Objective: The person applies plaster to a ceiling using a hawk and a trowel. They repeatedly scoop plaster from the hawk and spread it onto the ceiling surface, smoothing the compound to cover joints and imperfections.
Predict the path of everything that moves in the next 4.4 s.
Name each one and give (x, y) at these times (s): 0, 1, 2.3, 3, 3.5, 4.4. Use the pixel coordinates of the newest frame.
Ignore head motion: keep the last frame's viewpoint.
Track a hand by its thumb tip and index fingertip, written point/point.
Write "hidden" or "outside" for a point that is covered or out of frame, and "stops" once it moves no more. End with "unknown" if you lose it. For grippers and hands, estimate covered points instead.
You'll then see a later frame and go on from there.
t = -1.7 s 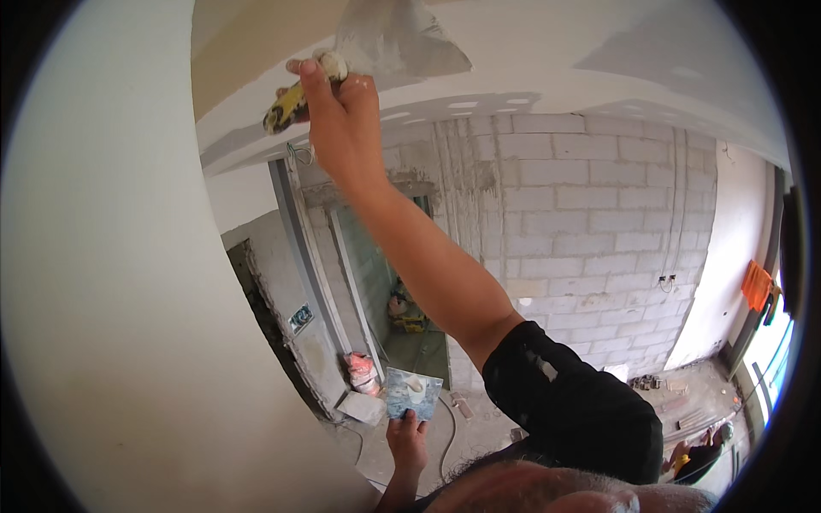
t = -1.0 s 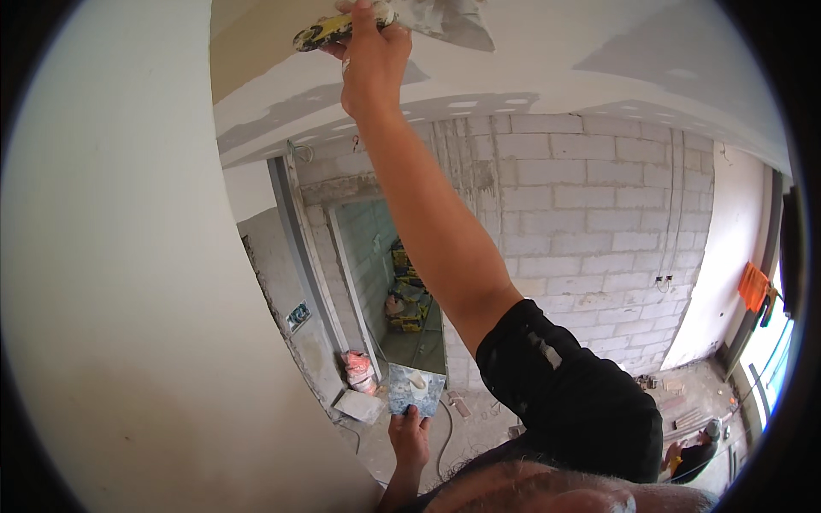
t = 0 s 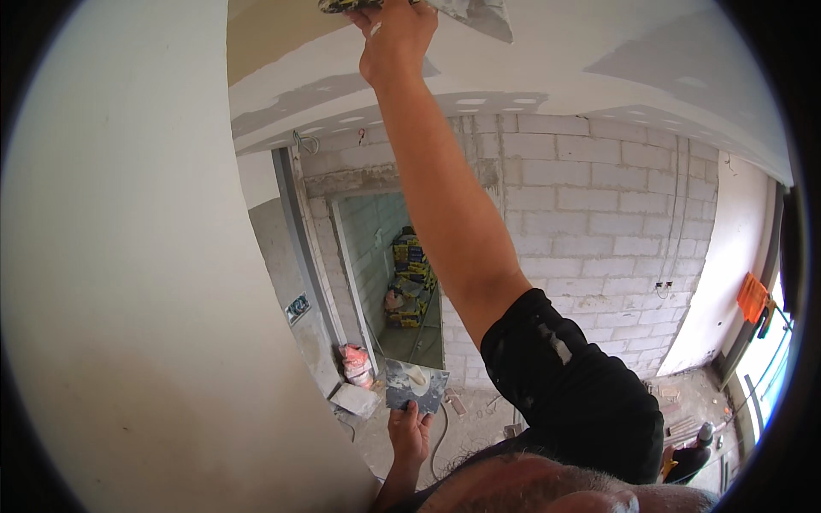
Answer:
putty knife with yellow-black handle: (449, 6) (448, 8) (390, 27) (336, 40) (331, 46) (464, 8)
right hand: outside outside outside/(320, 4) (296, 22)/(277, 31) (289, 47)/(290, 66) outside

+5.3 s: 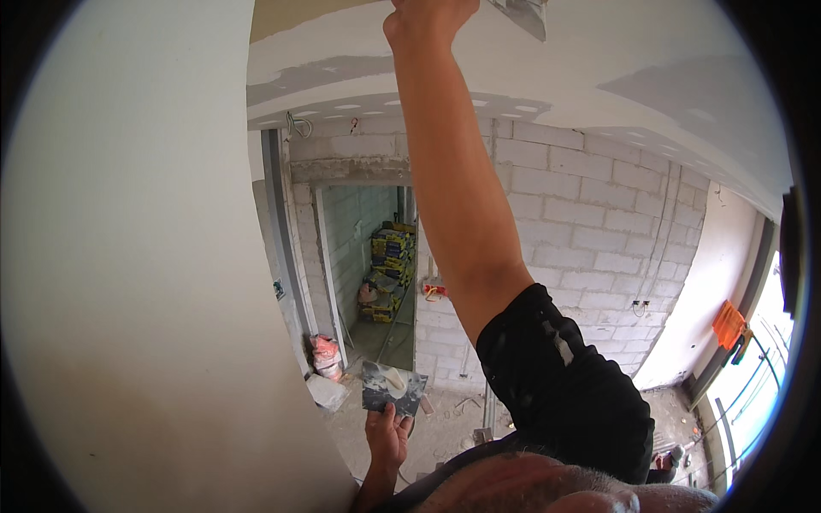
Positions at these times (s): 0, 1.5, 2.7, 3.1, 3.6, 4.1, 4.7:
putty knife with yellow-black handle: (516, 12) (341, 15) (449, 376) (490, 367) (449, 400) (472, 373) (504, 354)
rectangular metal plastering blade: (393, 389) (394, 389) (409, 382) (402, 377) (387, 383) (411, 388) (363, 216)
left hand: (391, 406)/(383, 392) (393, 405)/(383, 392) (390, 384)/(397, 374) (389, 385)/(390, 374) (388, 403)/(390, 397) (394, 400)/(395, 385) (343, 244)/(333, 222)
right hand: outside outside/(287, 12) (457, 373)/(464, 398) (492, 369)/(491, 385) (474, 417)/(465, 400) (499, 389)/(490, 371) (513, 380)/(513, 363)

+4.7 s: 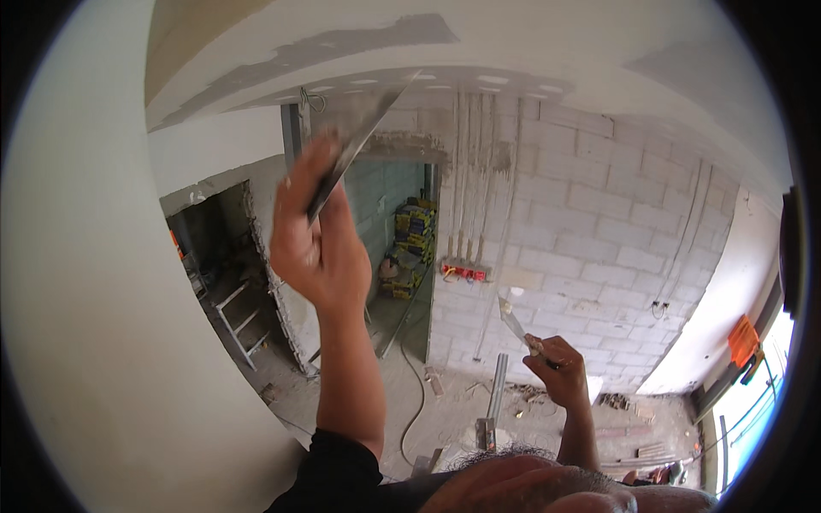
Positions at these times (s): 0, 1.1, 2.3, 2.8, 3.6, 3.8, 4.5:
putty knife with yellow-black handle: (521, 332) (531, 344) (556, 361) (551, 364) (551, 353) stops
rectangular metal plastering blade: (357, 144) outside (442, 300) (467, 304) (352, 1) (384, 96) outside
left hand: (332, 175)/(322, 150) outside (442, 312)/(442, 322) (460, 348)/(440, 284) (315, 6)/(308, 7) (363, 110)/(366, 109) outside
right hand: (528, 363)/(530, 344) (534, 372)/(539, 349) (553, 378)/(555, 369) (548, 384)/(549, 378) (552, 375)/(554, 363) (552, 373)/(551, 361) (550, 376)/(548, 370)

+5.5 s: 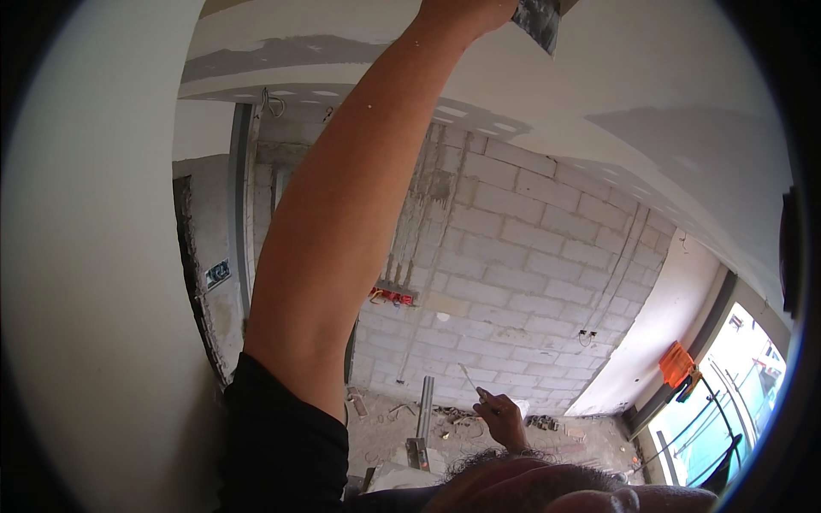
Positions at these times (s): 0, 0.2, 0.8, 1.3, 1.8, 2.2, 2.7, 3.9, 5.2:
putty knife with yellow-black handle: (476, 387) (475, 388) (472, 390) (465, 384) (462, 383) (462, 381) (465, 379) (456, 277) (485, 299)
rectangular metal plastering blade: (534, 18) (536, 21) (530, 35) (472, 23) (409, 13) (356, 7) (258, 9) (379, 264) outside
right hand: (477, 409)/(481, 390) (476, 409)/(480, 392) (472, 410)/(475, 391) (468, 406)/(472, 389) (467, 404)/(470, 386) (465, 403)/(468, 385) (467, 400)/(470, 382) (477, 296)/(477, 282) (492, 328)/(496, 304)

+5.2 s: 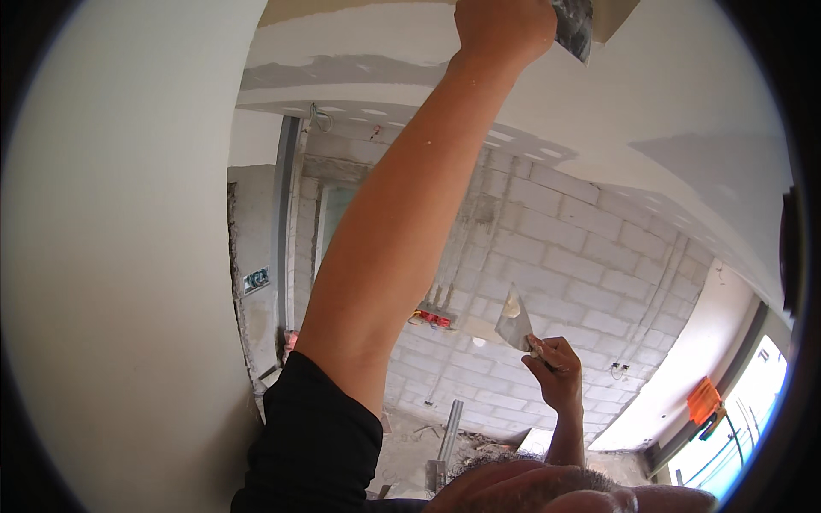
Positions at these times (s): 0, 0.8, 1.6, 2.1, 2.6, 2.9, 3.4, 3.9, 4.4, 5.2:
putty knife with yellow-black handle: (521, 333) (522, 335) (517, 336) (515, 337) (510, 337) (508, 336) (507, 338) (483, 345) (446, 359) (477, 353)
rectangular metal plastering blade: (572, 23) (587, 39) (585, 46) (535, 38) (437, 27) (390, 21) (311, 17) (283, 138) (341, 290) (384, 296)
left hand: outside outside outside outside outside outside (301, 15)/(298, 10) (271, 158)/(282, 158) (335, 305)/(349, 302) (366, 298)/(384, 305)
right hand: (525, 362)/(531, 339) (525, 364)/(532, 341) (522, 364)/(528, 340) (518, 364)/(524, 340) (513, 364)/(519, 342) (511, 364)/(516, 341) (510, 363)/(516, 343) (487, 371)/(492, 351) (452, 385)/(457, 364) (483, 381)/(492, 358)

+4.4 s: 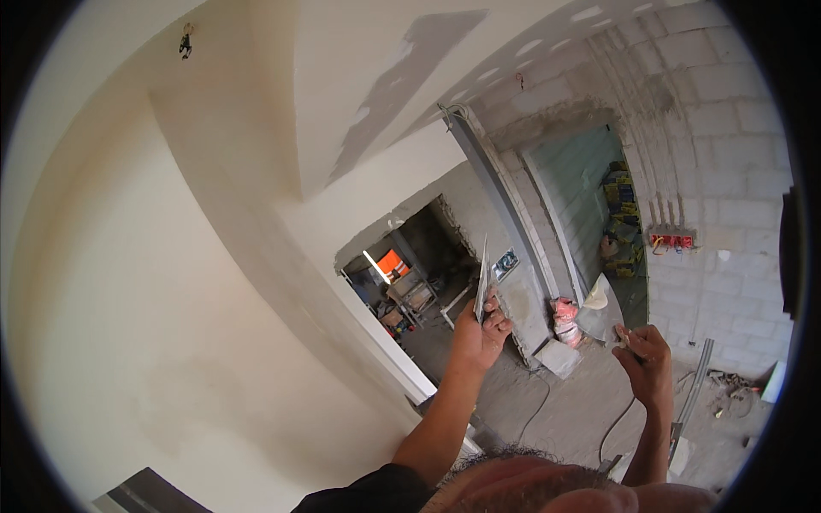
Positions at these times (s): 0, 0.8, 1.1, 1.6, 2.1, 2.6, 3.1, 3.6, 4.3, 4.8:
putty knife with yellow-black handle: (609, 326) (622, 321) (632, 322) (619, 335) (635, 324) (657, 324) (657, 324) (662, 327) (671, 328) (672, 328)
rectangular metal plastering blade: (482, 280) (511, 275) (518, 280) (501, 284) (289, 81) (325, 21) (321, 32) (333, 10) outside outside
left hand: (479, 295)/(495, 288) (495, 283)/(512, 285) (494, 288)/(508, 290) (483, 291)/(501, 282) (244, 102)/(257, 87) (259, 32)/(256, 26) (249, 43)/(247, 37) (257, 20)/(254, 14) (260, 6)/(254, 3) (264, 6)/(257, 9)
right hand: (619, 357)/(623, 330) (632, 358)/(639, 325) (644, 362)/(650, 325) (632, 372)/(640, 334) (640, 365)/(650, 323) (659, 371)/(673, 329) (659, 370)/(675, 328) (663, 370)/(678, 329) (670, 373)/(687, 332) (674, 370)/(688, 333)

